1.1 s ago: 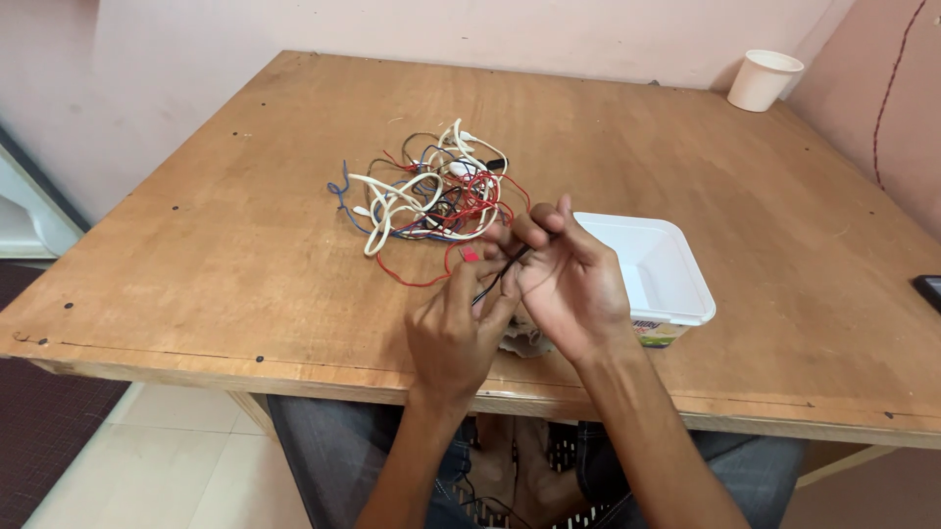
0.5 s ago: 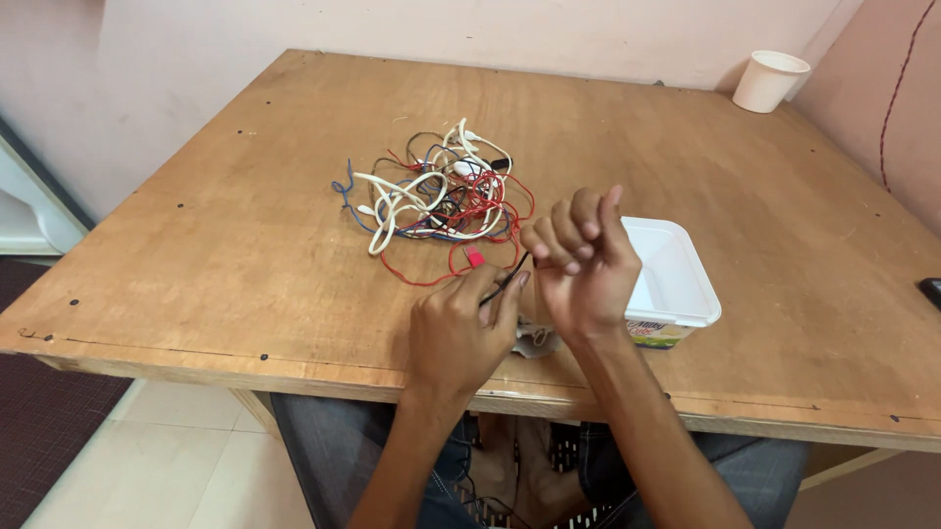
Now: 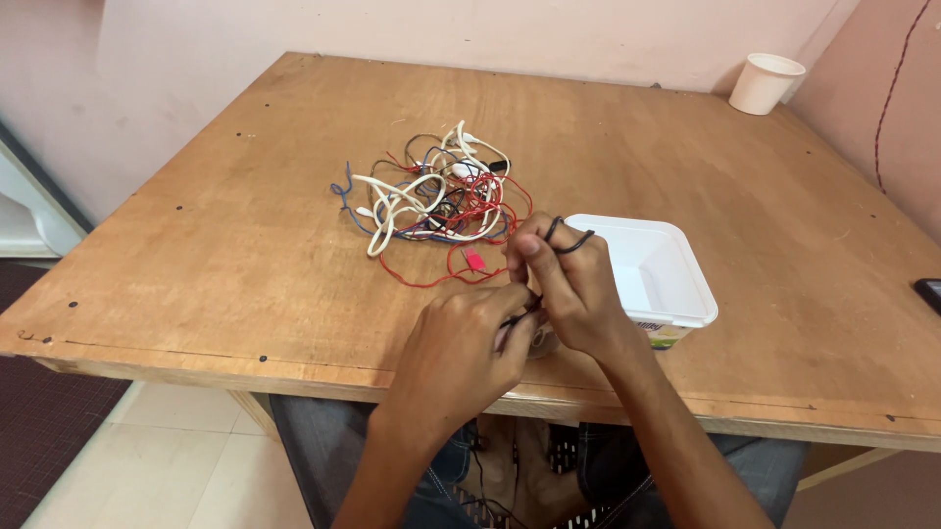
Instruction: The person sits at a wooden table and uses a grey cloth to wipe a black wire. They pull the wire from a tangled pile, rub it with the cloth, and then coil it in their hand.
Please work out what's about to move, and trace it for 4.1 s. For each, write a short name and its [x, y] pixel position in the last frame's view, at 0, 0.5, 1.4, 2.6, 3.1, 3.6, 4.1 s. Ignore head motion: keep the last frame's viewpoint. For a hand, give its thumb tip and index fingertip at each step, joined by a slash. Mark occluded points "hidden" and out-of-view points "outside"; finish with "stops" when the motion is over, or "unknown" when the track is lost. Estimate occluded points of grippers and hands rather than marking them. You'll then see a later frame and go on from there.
black wire: [556, 247] [520, 305] [535, 272] [546, 260] [530, 284] [512, 379] [558, 288]
left hand: [532, 319]/[524, 316] [502, 323]/[492, 307] [523, 290]/[528, 292] [524, 303]/[520, 293] [509, 323]/[509, 310] [558, 322]/[508, 325] [534, 278]/[542, 302]
right hand: [529, 233]/[523, 266] [499, 360]/[516, 334] [706, 192]/[614, 230] [518, 251]/[498, 270] [495, 357]/[521, 313] [482, 421]/[495, 394] [682, 230]/[611, 330]

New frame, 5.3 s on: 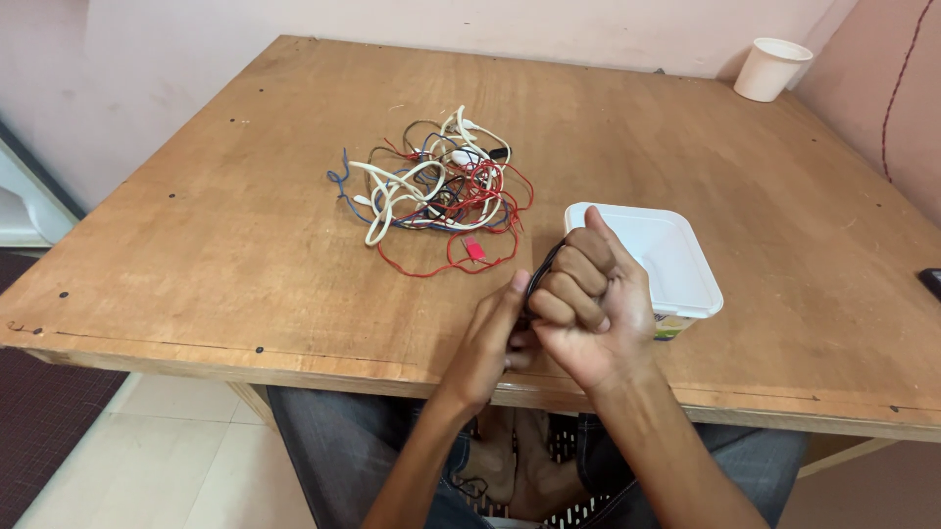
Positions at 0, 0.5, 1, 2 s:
black wire: [540, 273] [617, 240] [574, 273] [545, 290]
left hand: [517, 272]/[538, 309] [560, 327]/[550, 319] [528, 344]/[508, 336] [552, 258]/[540, 307]
right hand: [598, 212]/[618, 278] [675, 196]/[615, 269] [623, 330]/[539, 304] [720, 221]/[637, 307]

